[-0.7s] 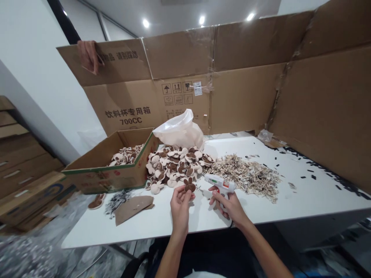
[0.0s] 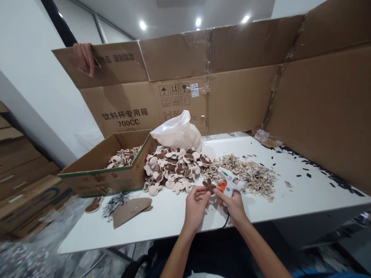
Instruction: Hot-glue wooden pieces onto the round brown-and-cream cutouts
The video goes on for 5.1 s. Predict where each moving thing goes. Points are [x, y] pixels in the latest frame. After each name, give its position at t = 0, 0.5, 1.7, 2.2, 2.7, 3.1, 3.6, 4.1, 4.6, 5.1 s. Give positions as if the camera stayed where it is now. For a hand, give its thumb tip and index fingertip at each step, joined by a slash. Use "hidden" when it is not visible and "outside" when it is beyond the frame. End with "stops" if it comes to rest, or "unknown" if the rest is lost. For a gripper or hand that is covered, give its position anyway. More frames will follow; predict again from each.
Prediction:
white hot glue gun with orange trigger: [231, 181] [246, 185] [224, 184] stops
brown-and-cream bunny cutout: [209, 186] [224, 182] [205, 198] [207, 199] [208, 198] [208, 198] [207, 197] stops
left hand: [210, 192]/[206, 191] [206, 177]/[208, 177] [191, 185]/[190, 184] [211, 200]/[210, 201] [209, 198]/[208, 200] [211, 197]/[211, 195] [211, 196]/[211, 200] [210, 197]/[211, 201] [209, 198]/[211, 202] [210, 199]/[211, 204]
right hand: [215, 189]/[220, 185] [229, 183]/[233, 184] [211, 192]/[216, 191] stops

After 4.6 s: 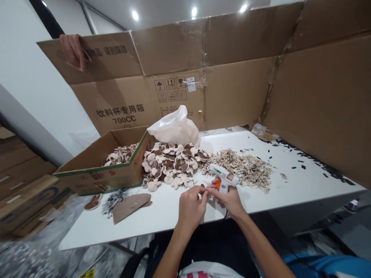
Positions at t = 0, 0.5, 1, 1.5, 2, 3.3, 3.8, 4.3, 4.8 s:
left hand: [206, 192]/[209, 195] [207, 193]/[208, 197] [206, 194]/[209, 196] [206, 193]/[208, 197] [206, 195]/[207, 199] [209, 192]/[211, 196] [201, 189]/[203, 192] [207, 188]/[209, 188] [143, 184]/[143, 183]

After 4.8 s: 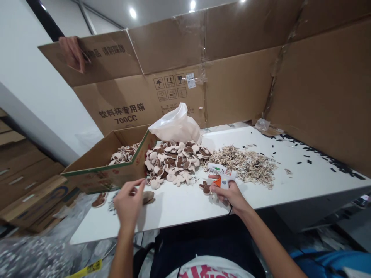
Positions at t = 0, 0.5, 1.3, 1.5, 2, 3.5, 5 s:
left hand: [145, 182]/[145, 181] [124, 189]/[124, 189] [219, 195]/[214, 191] [213, 192]/[212, 190] [195, 186]/[195, 187] [215, 189]/[214, 188] [202, 184]/[204, 185]
right hand: [212, 187]/[212, 179] [214, 183]/[214, 176] [215, 184]/[216, 175] [214, 184]/[217, 176] [215, 182]/[218, 176] [215, 181]/[219, 176] [211, 182]/[215, 177]

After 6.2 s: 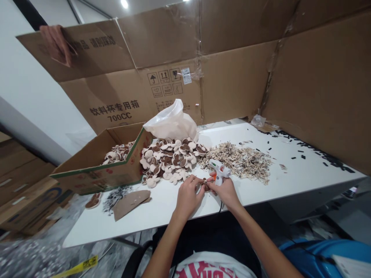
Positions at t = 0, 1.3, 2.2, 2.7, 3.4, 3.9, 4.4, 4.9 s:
left hand: [202, 186]/[205, 185] [211, 188]/[204, 178] [211, 189]/[210, 185] [210, 187]/[211, 191] [205, 182]/[202, 186] [206, 184]/[205, 187] [205, 184]/[205, 187] [205, 183]/[201, 185]
right hand: [207, 182]/[211, 176] [212, 175]/[215, 173] [210, 178]/[214, 175] [208, 180]/[212, 176] [209, 179]/[212, 176] [208, 182]/[211, 176] stops

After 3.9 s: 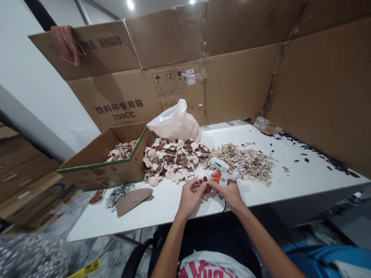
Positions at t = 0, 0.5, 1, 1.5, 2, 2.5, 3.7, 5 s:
white hot glue gun with orange trigger: [224, 171] [226, 170] [224, 171] [221, 173] [223, 173] [222, 173] [223, 172] [212, 182]
brown-and-cream bunny cutout: [205, 186] [206, 186] [204, 185] [202, 185] [201, 183] [201, 184] [203, 181] [184, 176]
small thin wooden piece: hidden hidden hidden [204, 183] [204, 182] [203, 182] [203, 181] [182, 175]
left hand: [208, 183]/[207, 187] [208, 184]/[207, 187] [207, 183]/[203, 185] [205, 182]/[203, 184] [204, 181]/[203, 183] [205, 181]/[203, 184] [204, 184]/[197, 179] [184, 178]/[180, 176]
right hand: [210, 182]/[214, 176] [211, 181]/[215, 175] [209, 182]/[213, 177] [207, 185]/[211, 179] [208, 184]/[211, 178] [208, 183]/[212, 179] [210, 181]/[213, 177] [205, 186]/[208, 198]

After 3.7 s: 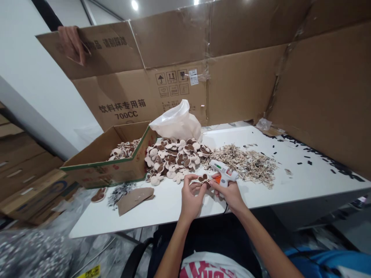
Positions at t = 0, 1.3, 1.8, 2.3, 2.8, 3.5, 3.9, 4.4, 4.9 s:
white hot glue gun with orange trigger: [224, 172] [214, 182] [212, 182] [213, 182] [213, 181] [213, 181] [221, 178] [226, 173] [231, 173]
brown-and-cream bunny cutout: [204, 181] [185, 176] [186, 176] [187, 176] [187, 176] [186, 176] [188, 177] [206, 187] [210, 181]
small thin wooden piece: [204, 181] [183, 175] [184, 175] [184, 175] [184, 175] [184, 175] [194, 179] [209, 184] [214, 180]
left hand: [206, 184]/[199, 179] [186, 177]/[181, 175] [186, 177]/[182, 176] [187, 177]/[183, 176] [187, 178]/[183, 176] [186, 178]/[182, 175] [187, 178]/[183, 176] [204, 186]/[204, 182] [191, 180]/[192, 178]
right hand: [211, 181]/[214, 178] [206, 186]/[209, 198] [205, 187]/[209, 200] [206, 187]/[211, 201] [207, 187]/[211, 200] [206, 187]/[211, 199] [213, 183]/[209, 185] [216, 177]/[214, 179] [217, 176]/[219, 179]

